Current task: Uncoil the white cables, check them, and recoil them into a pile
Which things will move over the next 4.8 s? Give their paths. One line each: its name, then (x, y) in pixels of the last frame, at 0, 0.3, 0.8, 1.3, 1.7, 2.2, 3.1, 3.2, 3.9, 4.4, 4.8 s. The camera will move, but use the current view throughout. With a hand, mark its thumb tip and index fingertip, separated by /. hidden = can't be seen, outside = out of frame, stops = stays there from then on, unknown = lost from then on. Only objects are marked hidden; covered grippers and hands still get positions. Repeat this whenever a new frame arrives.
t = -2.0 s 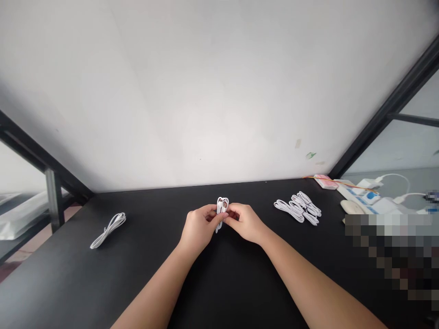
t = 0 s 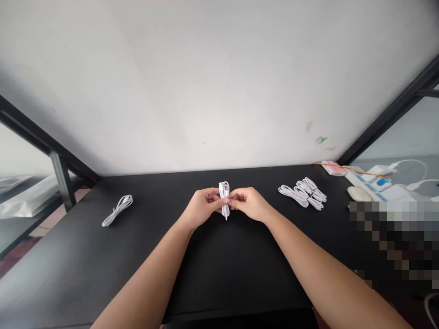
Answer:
white cable with black tie: (225, 199) (223, 202) (221, 197) (221, 198) (221, 198) (221, 198) (220, 195) (220, 196) (218, 192) (219, 197) (219, 198)
left hand: (231, 202)/(231, 194) (231, 203)/(230, 199) (228, 197)/(226, 195) (227, 197)/(226, 196) (226, 196)/(226, 197) (225, 194)/(226, 198) (224, 192)/(225, 196) (224, 192)/(225, 197) (222, 189)/(222, 194) (224, 192)/(224, 196) (225, 195)/(225, 199)

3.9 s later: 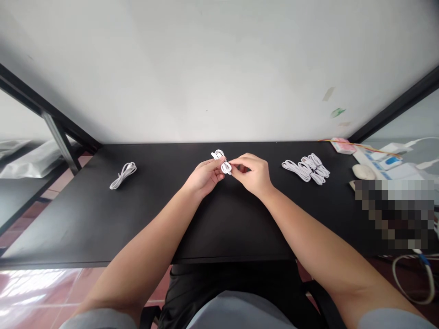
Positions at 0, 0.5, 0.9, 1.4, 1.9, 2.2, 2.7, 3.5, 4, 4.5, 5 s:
white cable with black tie: (222, 162) (223, 166) (223, 168) (226, 166) (228, 168) (229, 169) (228, 170) (227, 165) (227, 167) (228, 170) (227, 163)
left hand: (226, 158)/(226, 164) (228, 162)/(228, 166) (229, 164)/(228, 169) (230, 165)/(231, 164) (235, 172)/(231, 166) (235, 174)/(232, 168) (233, 173)/(234, 170) (233, 167)/(230, 163) (232, 168)/(231, 166) (229, 172)/(235, 168) (232, 166)/(226, 162)
right hand: (230, 167)/(228, 167) (232, 169)/(228, 169) (232, 170)/(230, 171) (232, 167)/(232, 170) (234, 166)/(235, 169) (236, 171)/(239, 173) (237, 170)/(241, 175) (236, 166)/(233, 163) (236, 165)/(234, 167) (235, 165)/(236, 170) (232, 169)/(230, 165)

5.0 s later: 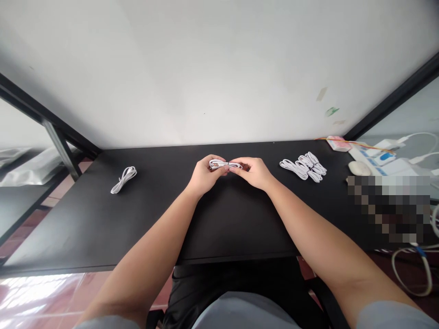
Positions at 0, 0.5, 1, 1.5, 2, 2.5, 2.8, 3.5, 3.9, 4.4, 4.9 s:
white cable with black tie: (226, 164) (227, 164) (227, 165) (225, 166) (226, 167) (229, 167) (229, 167) (281, 169) (302, 168) (309, 168) (306, 170)
left hand: (230, 166)/(225, 163) (226, 160)/(224, 165) (225, 160)/(224, 166) (224, 160)/(222, 166) (224, 165)/(221, 166) (215, 162)/(216, 165) stops
right hand: (231, 169)/(229, 166) (232, 167)/(229, 162) (231, 169)/(228, 163) (229, 170)/(226, 164) (230, 170)/(228, 168) (234, 169)/(234, 167) (233, 169)/(236, 167) (285, 174)/(291, 177) (303, 175)/(309, 178) (302, 169)/(313, 163) (308, 159)/(324, 152)

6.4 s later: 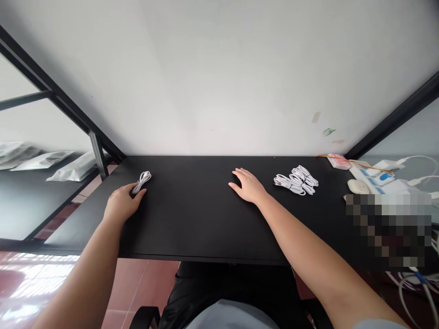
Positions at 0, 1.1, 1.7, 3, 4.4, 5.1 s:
white USB cable: (140, 184) (229, 175) (235, 180) stops
left hand: (145, 190)/(139, 185) (224, 178)/(227, 175) (230, 183)/(233, 180) (231, 181)/(233, 183) (228, 182)/(232, 182) (229, 182)/(229, 182)
right hand: (230, 183)/(231, 173) (231, 185)/(237, 162) (234, 183)/(233, 181) (233, 184)/(233, 176) (231, 185)/(234, 182) (231, 183)/(233, 182)

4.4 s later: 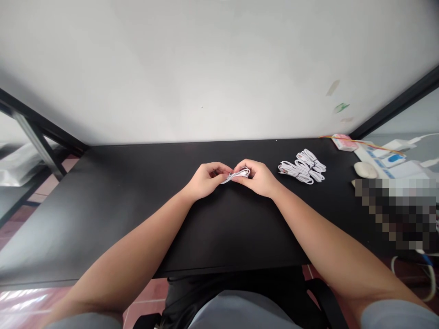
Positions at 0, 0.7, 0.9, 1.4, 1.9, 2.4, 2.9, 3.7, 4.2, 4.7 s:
white USB cable: (235, 175) (236, 174) (237, 173) (238, 170) (239, 167) (239, 162) (244, 160) (234, 170) (231, 168) (230, 166)
white twist tie: (229, 176) (229, 174) (229, 173) (229, 169) (233, 168) (227, 167) (212, 154) (205, 158) stops
left hand: (229, 175)/(233, 174) (230, 174)/(229, 175) (229, 173)/(229, 174) (226, 170)/(227, 172) (229, 174)/(231, 175) (224, 171)/(225, 175) (208, 159)/(208, 163) (234, 176)/(236, 169) (232, 172)/(229, 172) (230, 169)/(224, 165)
right hand: (233, 179)/(235, 175) (233, 176)/(235, 174) (234, 175)/(235, 174) (235, 171)/(237, 170) (235, 168)/(240, 167) (240, 163)/(245, 161) (243, 160)/(248, 158) (235, 173)/(238, 162) (235, 169)/(239, 164) (234, 168)/(233, 167)

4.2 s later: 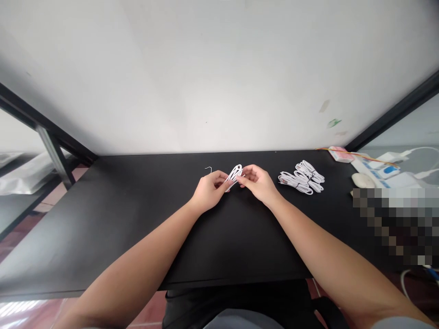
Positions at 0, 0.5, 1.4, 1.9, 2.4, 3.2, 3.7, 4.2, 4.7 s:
white USB cable: (233, 178) (231, 176) (224, 176) (226, 177) (228, 174) (229, 178) (239, 180) (243, 180) (233, 177)
left hand: (234, 182)/(230, 182) (232, 179)/(226, 175) (221, 168)/(219, 172) (216, 166)/(212, 170) (216, 172)/(205, 169) (218, 177)/(212, 170) (226, 177)/(230, 179) (237, 197)/(238, 185) (221, 185)/(225, 182)
right hand: (237, 179)/(240, 174) (236, 178)/(235, 177) (244, 169)/(240, 170) (255, 162)/(250, 160) (262, 158)/(259, 157) (251, 165)/(248, 166) (260, 161)/(253, 161) (255, 162)/(251, 163) (255, 163)/(250, 164)

